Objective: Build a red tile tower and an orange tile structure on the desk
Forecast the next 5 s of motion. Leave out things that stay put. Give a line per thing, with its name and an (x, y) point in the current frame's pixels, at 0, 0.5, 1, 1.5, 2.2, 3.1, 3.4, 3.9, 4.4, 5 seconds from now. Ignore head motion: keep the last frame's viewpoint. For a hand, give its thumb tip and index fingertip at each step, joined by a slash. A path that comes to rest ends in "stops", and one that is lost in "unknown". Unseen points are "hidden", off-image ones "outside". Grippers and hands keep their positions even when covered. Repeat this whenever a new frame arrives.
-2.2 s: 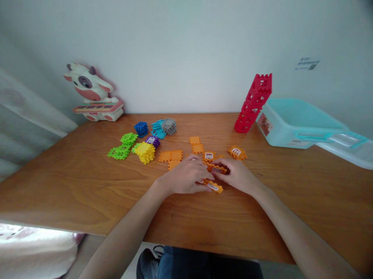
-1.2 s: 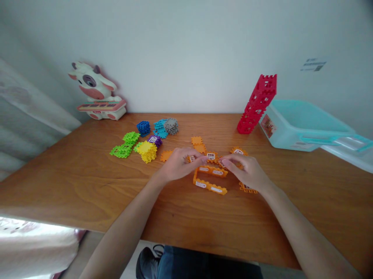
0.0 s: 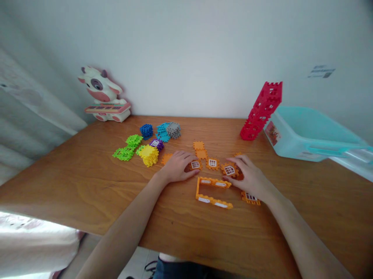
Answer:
orange window tile: (195, 165) (201, 168) (205, 170) (203, 165) (206, 169) (206, 169) (205, 169) (201, 161) (203, 161) (208, 161)
orange window tile: (213, 164) (213, 164) (213, 164) (213, 160) (218, 169) (216, 168) (216, 169) (212, 162) (214, 163) (219, 161)
orange window tile: (230, 170) (233, 163) (228, 168) hidden hidden hidden hidden (236, 168) stops
left hand: (199, 171)/(197, 160) (204, 175)/(205, 168) (207, 175)/(209, 170) (204, 171)/(205, 164) (207, 175)/(210, 169) (207, 175)/(210, 170) (207, 174)/(209, 171) (205, 170)/(208, 164) (203, 169)/(207, 163) (205, 171)/(211, 167)
right hand: (224, 175)/(225, 160) (228, 166)/(229, 159) (226, 168)/(222, 168) (220, 170)/(214, 163) (218, 174)/(213, 166) (220, 174)/(210, 171) (215, 174)/(211, 163) (232, 169)/(234, 158) (231, 169)/(230, 162) (230, 169)/(234, 154)

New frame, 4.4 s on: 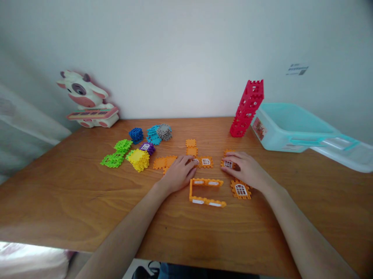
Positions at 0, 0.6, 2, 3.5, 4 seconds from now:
orange window tile: (228, 164) (229, 165) (215, 164) (199, 172) (198, 172)
orange window tile: (229, 157) (229, 157) (229, 157) (228, 167) (228, 164)
left hand: (195, 169)/(199, 163) (197, 171)/(203, 166) (205, 178)/(203, 169) (202, 177)/(203, 174) (204, 180)/(202, 167)
right hand: (223, 167)/(221, 160) (222, 167)/(225, 152) (215, 161)/(215, 158) (223, 170)/(220, 163) (226, 169)/(223, 154)

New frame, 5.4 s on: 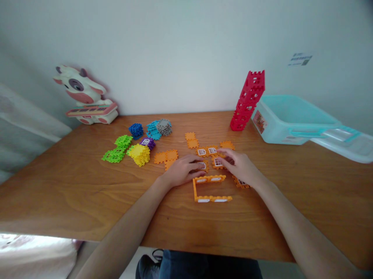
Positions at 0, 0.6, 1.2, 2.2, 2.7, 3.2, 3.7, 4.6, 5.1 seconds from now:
orange U-shaped tile structure: (210, 188) (210, 188) (210, 188) (210, 188) (210, 188) (210, 188) (211, 191) (190, 183) (191, 183)
orange window tile: (202, 165) (202, 165) (201, 166) (200, 166) (201, 165) (207, 167) (213, 162) (210, 169) (210, 169)
orange window tile: (218, 163) (215, 166) (214, 166) (212, 166) (213, 166) (220, 168) (226, 164) (223, 169) (221, 170)
left hand: (204, 174)/(205, 168) (204, 174)/(205, 168) (203, 173)/(205, 169) (202, 176)/(202, 176) (202, 173)/(201, 163) (206, 164)/(205, 164) (214, 183)/(209, 182) (201, 175)/(196, 176) (204, 173)/(196, 176)
right hand: (217, 158)/(214, 153) (214, 170)/(209, 161) (214, 170)/(208, 167) (216, 165)/(214, 166) (212, 169)/(209, 159) (213, 171)/(212, 161) (217, 166)/(214, 157) (212, 171)/(208, 171) (210, 173)/(205, 170)

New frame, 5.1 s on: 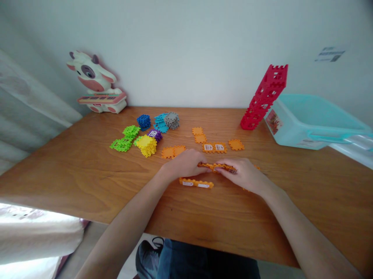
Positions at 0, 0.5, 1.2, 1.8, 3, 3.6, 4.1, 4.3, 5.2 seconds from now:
orange U-shaped tile structure: (196, 178) (197, 178) (198, 176) (199, 174) (198, 173) (200, 174) (193, 169) (191, 168) (192, 164)
orange window tile: (208, 147) (208, 147) (208, 147) (208, 147) (208, 147) (208, 147) (212, 150) (222, 155) (231, 163)
orange window tile: (219, 147) (219, 147) (219, 147) (219, 147) (219, 147) (219, 147) (223, 148) (233, 155) (245, 165)
orange window tile: (217, 166) (216, 167) (217, 167) (226, 166) hidden (227, 168) (217, 161) (215, 161) (213, 154)
orange window tile: (229, 168) (228, 170) (228, 170) (237, 167) hidden (235, 168) hidden hidden hidden
left hand: (210, 170)/(202, 172) (211, 170)/(202, 174) (210, 171)/(200, 174) (207, 170)/(199, 172) (205, 168)/(198, 171) (206, 170)/(198, 170) (199, 165)/(191, 166) (195, 164)/(188, 164) (206, 172)/(196, 165)
right hand: (217, 170)/(212, 167) (215, 168)/(208, 170) (214, 170)/(210, 170) (220, 169)/(218, 167) (206, 180)/(205, 176) (234, 150)/(229, 150) (227, 158)/(225, 154) (229, 157)/(239, 161) (233, 165)/(231, 161)

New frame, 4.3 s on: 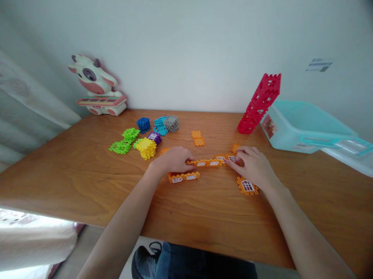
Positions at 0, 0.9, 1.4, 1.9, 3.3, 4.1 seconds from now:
orange U-shaped tile structure: (190, 170) (191, 167) (196, 168) (203, 167) stops
orange window tile: (220, 158) (229, 166) (215, 169) (214, 173) stops
orange window tile: (231, 158) (243, 168) (231, 175) (227, 176) stops
left hand: (194, 167)/(187, 167) (205, 174)/(195, 168) (196, 175)/(195, 176) (202, 173)/(204, 175) (206, 176)/(204, 178) (208, 178)/(203, 178)
right hand: (227, 160)/(237, 164) (231, 168)/(229, 165) (218, 170)/(214, 171) (214, 175)/(210, 176) (210, 176)/(207, 178) (214, 175)/(211, 174)

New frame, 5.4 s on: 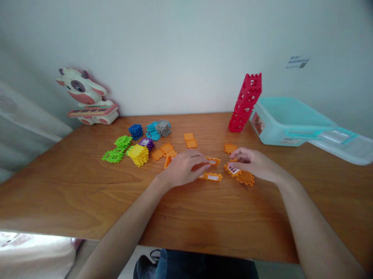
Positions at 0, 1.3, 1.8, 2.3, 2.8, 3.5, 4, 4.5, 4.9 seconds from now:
orange U-shaped tile structure: (202, 170) (198, 171) (197, 172) (198, 172) (197, 171) (198, 172) (198, 173) (195, 168) (189, 165)
orange window tile: (233, 169) (229, 162) (227, 159) (225, 161) (228, 165) (228, 166) (231, 165) (225, 167) (224, 172)
left hand: (209, 167)/(209, 165) (211, 161)/(212, 154) (217, 177)/(213, 166) (218, 179)/(213, 168) (216, 169)/(212, 165) (218, 171)/(212, 167) (219, 177)/(214, 171) (220, 177)/(216, 173) (219, 176)/(218, 168)
right hand: (229, 164)/(230, 161) (225, 168)/(224, 156) (226, 160)/(227, 161) (224, 166)/(226, 157) (224, 174)/(224, 160) (225, 172)/(224, 162) (227, 169)/(226, 161) (227, 175)/(221, 162) (225, 176)/(226, 170)

